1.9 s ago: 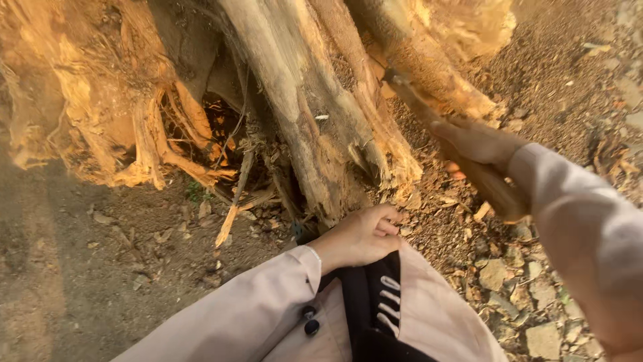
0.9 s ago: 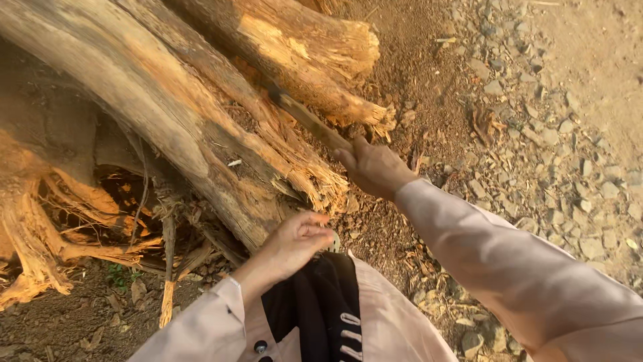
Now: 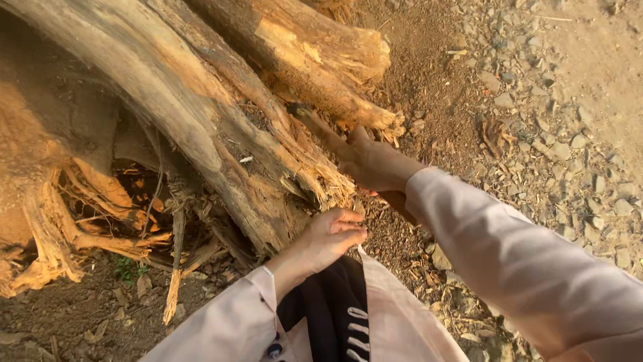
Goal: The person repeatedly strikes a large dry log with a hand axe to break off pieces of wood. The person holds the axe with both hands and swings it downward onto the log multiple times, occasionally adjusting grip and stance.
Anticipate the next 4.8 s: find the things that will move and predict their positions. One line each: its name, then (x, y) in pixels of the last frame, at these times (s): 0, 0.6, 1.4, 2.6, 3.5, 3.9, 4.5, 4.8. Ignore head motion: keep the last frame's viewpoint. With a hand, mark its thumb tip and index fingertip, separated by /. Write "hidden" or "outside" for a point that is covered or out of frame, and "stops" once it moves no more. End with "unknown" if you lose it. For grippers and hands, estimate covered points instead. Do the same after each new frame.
wooden-handled axe (chopping blade): (327, 136) (367, 165) (326, 135) (319, 125) (337, 149) (326, 134) (321, 129) (326, 147)
left hand: (363, 234)/(363, 217) (379, 232)/(376, 217) (375, 189)/(397, 212) (403, 188)/(413, 196) (429, 220)/(434, 226) (419, 209)/(426, 216) (406, 191)/(407, 195) (400, 208)/(400, 207)
right hand: (347, 162)/(357, 148) (390, 179)/(389, 191) (331, 130)/(314, 150) (320, 126)/(334, 157) (339, 148)/(345, 177) (329, 134)/(332, 161) (322, 128)/(330, 156) (328, 142)/(332, 169)

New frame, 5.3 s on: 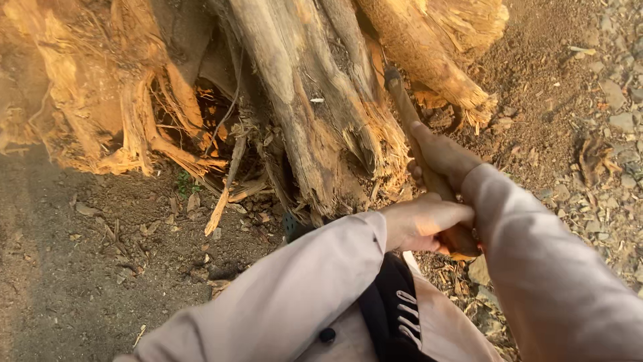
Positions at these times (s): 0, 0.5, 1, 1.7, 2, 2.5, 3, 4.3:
wooden-handled axe (chopping blade): (412, 121) (468, 187) (413, 111) (406, 158) (363, 138) (367, 121) (280, 109) (493, 37)
left hand: (475, 226)/(480, 233) (532, 309)/(521, 319) (489, 267)/(488, 272) (475, 315)/(476, 290) (436, 283)/(430, 288) (452, 257)/(448, 236) (278, 255)/(267, 233) (537, 275)/(471, 214)
right hand: (416, 128)/(412, 162) (483, 200)/(475, 227) (424, 137)/(408, 169) (416, 156)/(408, 197) (368, 144)/(361, 174) (360, 82)/(339, 122) (262, 115)/(253, 143) (466, 91)/(473, 88)

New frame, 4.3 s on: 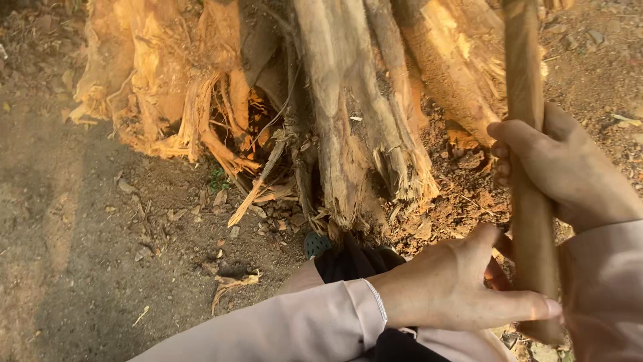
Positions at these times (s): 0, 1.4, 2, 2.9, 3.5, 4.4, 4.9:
wooden-handled axe (chopping blade): (524, 90) (407, 99) (400, 117) (397, 82) (410, 67) (380, 38) (387, 40)
left hand: (543, 317)/(486, 252) (464, 243)/(430, 234) (448, 283)/(434, 266) (447, 220)/(454, 218) (468, 143)/(464, 157) (404, 134)/(419, 173) (423, 143)/(427, 169)
right hand: (495, 135)/(502, 134) (415, 105)/(409, 126) (406, 139)/(409, 165) (393, 87)/(396, 116) (420, 44)/(384, 73) (372, 52)/(387, 84) (378, 63)/(376, 96)

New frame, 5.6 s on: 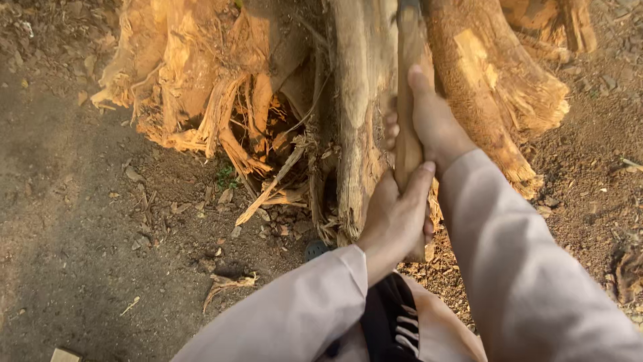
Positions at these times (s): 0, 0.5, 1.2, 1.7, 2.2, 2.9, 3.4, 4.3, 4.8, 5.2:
wooden-handled axe (chopping blade): (409, 65) (386, 35) (330, 34) (354, 14) (358, 13) (374, 61) (405, 143) (488, 51) (485, 46) (505, 80)
left hand: (431, 163)/(422, 182) (410, 107)/(411, 134) (329, 114)/(332, 135) (356, 111)/(359, 133) (358, 119)/(359, 144) (366, 160)/(369, 183) (408, 245)/(413, 257) (508, 257)/(491, 266) (474, 224)/(465, 227) (502, 253)/(486, 251)
right hand: (415, 66)/(393, 102) (394, 7)/(372, 51) (360, 1)/(337, 29) (361, 6)/(340, 51) (366, 22)/(348, 59) (383, 63)/(366, 95) (421, 133)/(398, 161) (481, 65)/(485, 94) (467, 87)/(467, 118) (486, 52)/(486, 86)

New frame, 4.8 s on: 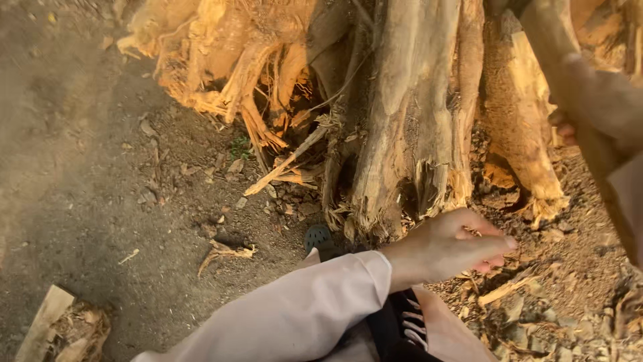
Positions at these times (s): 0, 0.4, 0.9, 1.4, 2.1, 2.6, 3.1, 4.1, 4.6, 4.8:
wooden-handled axe (chopping blade): (555, 50) (568, 92) (555, 126) (548, 126) (498, 238) (451, 201) (366, 212) (356, 203) (410, 213) (387, 215)
left hand: (508, 242)/(491, 243) (533, 278)/(510, 272) (517, 280)/(498, 275) (518, 294)/(503, 292) (517, 346)/(500, 338) outside (348, 353)/(352, 355) (359, 283)/(373, 329) (468, 321)/(452, 346) (428, 314)/(409, 314)
right hand: (524, 93)/(513, 127) (554, 57)/(543, 95) (555, 59)/(539, 104) (560, 53)/(536, 86) (512, 270)/(503, 289) (435, 233)/(462, 217) (347, 224)/(363, 216) (374, 197)/(355, 216) (423, 219)/(398, 234) (410, 215)/(377, 229)

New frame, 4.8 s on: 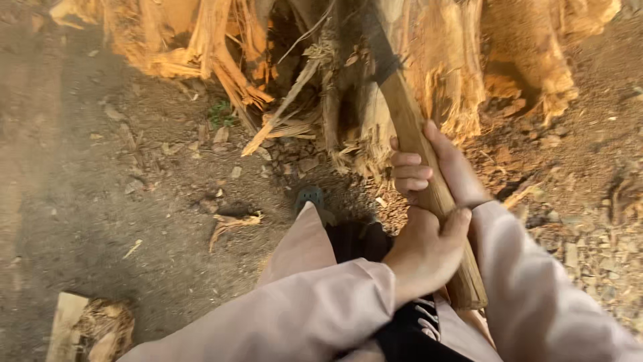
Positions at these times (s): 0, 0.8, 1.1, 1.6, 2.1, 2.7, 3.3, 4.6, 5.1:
wooden-handled axe (chopping blade): (407, 121) (397, 101) (400, 104) (302, 83) (399, 91) (385, 28) (366, 33) (353, 76) (410, 141)
left hand: (468, 208)/(443, 219) (443, 183)/(447, 222) (462, 187)/(462, 195) (265, 168)/(266, 166) (453, 162)/(467, 184) (422, 43)/(434, 72) (399, 100)/(395, 110) (370, 144)/(365, 157) (478, 237)/(494, 273)
right hand: (431, 116)/(398, 139) (406, 99)/(396, 128) (410, 100)/(397, 128) (288, 80)/(281, 98) (394, 85)/(388, 99) (368, 24)/(363, 43) (348, 57)/(359, 70) (333, 74)/(341, 87) (414, 121)/(394, 128)

